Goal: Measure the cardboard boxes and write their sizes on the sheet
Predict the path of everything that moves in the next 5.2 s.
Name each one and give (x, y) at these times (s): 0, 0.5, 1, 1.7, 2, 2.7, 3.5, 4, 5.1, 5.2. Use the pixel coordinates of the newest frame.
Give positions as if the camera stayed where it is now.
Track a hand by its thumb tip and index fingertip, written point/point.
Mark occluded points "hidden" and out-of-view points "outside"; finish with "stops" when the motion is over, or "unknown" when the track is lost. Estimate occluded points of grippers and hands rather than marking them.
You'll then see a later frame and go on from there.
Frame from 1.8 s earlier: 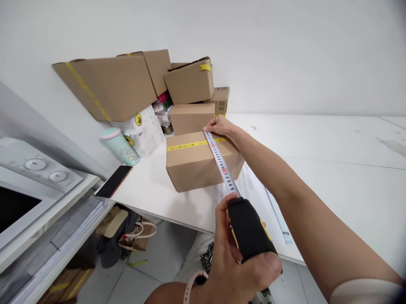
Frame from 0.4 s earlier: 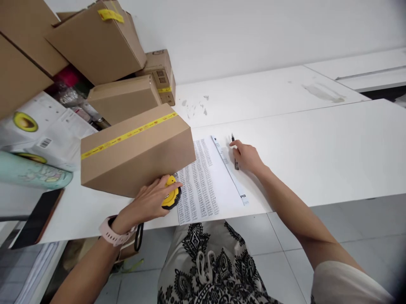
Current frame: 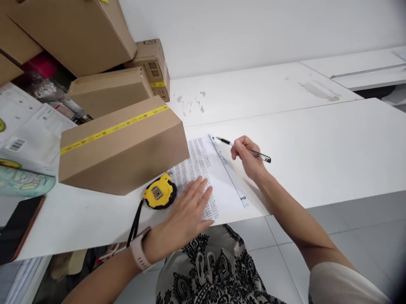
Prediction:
black and white pen: (244, 149) (226, 156) (223, 152) (223, 153) (222, 154) (223, 153) stops
left hand: (207, 214)/(207, 185) (229, 209)/(218, 177) stops
right hand: (234, 142)/(233, 147) (209, 157)/(211, 157) (208, 158)/(212, 159) (208, 162)/(214, 165) (208, 162)/(215, 166) (209, 162)/(215, 165) stops

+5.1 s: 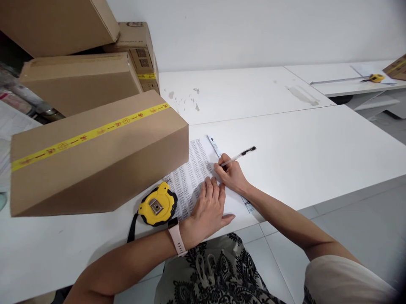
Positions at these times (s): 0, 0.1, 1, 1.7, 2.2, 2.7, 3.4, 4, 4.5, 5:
cardboard box with yellow tape stripe: (101, 156) (101, 156) (101, 156) (101, 156) (101, 156) (107, 168) (143, 247) (139, 239) stops
yellow and black tape measure: (157, 204) (157, 204) (157, 204) (157, 204) (165, 204) hidden outside hidden outside outside
black and white pen: (237, 157) (236, 157) (236, 157) (239, 163) (233, 162) (238, 172) (262, 215) stops
left hand: (233, 214)/(221, 182) (233, 214)/(221, 182) (233, 214)/(221, 182) (233, 215)/(223, 185) (174, 213)/(155, 190) unknown
right hand: (215, 165)/(221, 169) (215, 165)/(221, 169) (216, 165)/(222, 168) (230, 152)/(225, 150) (238, 154)/(229, 144) (158, 163)/(142, 136) (250, 241)/(231, 230) unknown

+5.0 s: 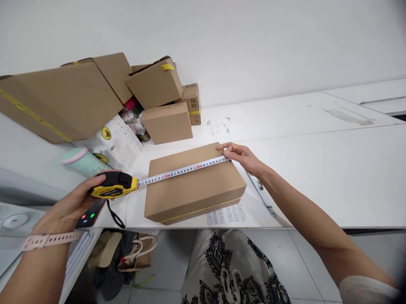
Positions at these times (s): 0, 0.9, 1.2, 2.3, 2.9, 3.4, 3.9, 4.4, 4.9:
cardboard box with yellow tape stripe: (193, 182) (193, 182) (193, 182) (193, 182) (193, 182) (193, 182) (193, 182) (205, 164) (200, 165)
yellow and black tape measure: (114, 185) (115, 188) (115, 187) (229, 293) (229, 291) (229, 290) (146, 274) (143, 205) (247, 255)
left hand: (112, 170)/(120, 175) (108, 174)/(120, 175) (107, 175)/(121, 178) outside/(222, 236) unknown
right hand: (225, 152)/(232, 159) (221, 155)/(226, 159) (220, 156)/(227, 159) (183, 144)/(190, 147) (183, 151)/(191, 152) (182, 150)/(190, 153) (251, 162)/(238, 166) (233, 145)/(232, 131) (207, 115)/(202, 118)

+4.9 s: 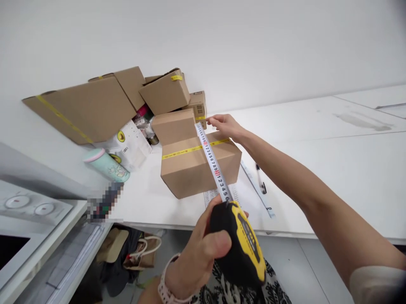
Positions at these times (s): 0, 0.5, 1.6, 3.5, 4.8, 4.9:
yellow and black tape measure: (237, 242) (229, 229) (214, 250) (160, 154) (157, 154) (157, 154)
black and white pen: (261, 179) (261, 179) (261, 179) (262, 164) (258, 167) (257, 166)
left hand: (222, 236)/(231, 201) (217, 213)/(231, 199) (193, 233)/(207, 202) (171, 153)/(157, 143) (241, 203)/(239, 187) (241, 203)/(239, 187)
right hand: (210, 120)/(205, 123) (197, 134)/(198, 138) (199, 121)/(197, 124) (261, 165)/(262, 167) (235, 171)/(240, 174) (235, 172)/(240, 175)

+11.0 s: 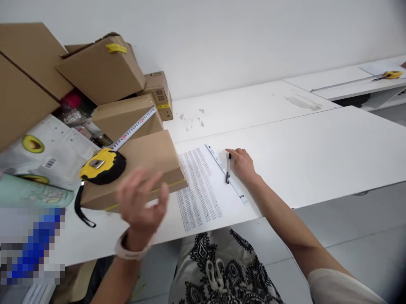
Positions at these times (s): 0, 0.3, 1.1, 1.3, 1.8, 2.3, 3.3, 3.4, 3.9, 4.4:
cardboard box with yellow tape stripe: (140, 169) (140, 169) (175, 171) (182, 173) (179, 171) stops
yellow and black tape measure: (103, 166) (104, 166) (120, 173) (117, 183) (93, 193) (96, 186) (96, 182) (95, 181) (81, 195) (211, 272)
left hand: (165, 185)/(163, 174) (113, 176)/(69, 161) (119, 184)/(98, 170) (103, 194)/(93, 176) (62, 191)/(81, 188) (75, 178)/(91, 181) (76, 171)/(97, 178) (75, 171)/(97, 178) (50, 191)/(76, 189) outside/(207, 231)
right hand: (237, 159)/(227, 151) (235, 155)/(231, 146) (202, 175)/(203, 156) (219, 163)/(219, 148) (206, 131)/(202, 133) (200, 137)/(199, 135) (198, 139)/(197, 135) (198, 139)/(197, 135) (200, 137)/(204, 140) (163, 136)/(168, 137)

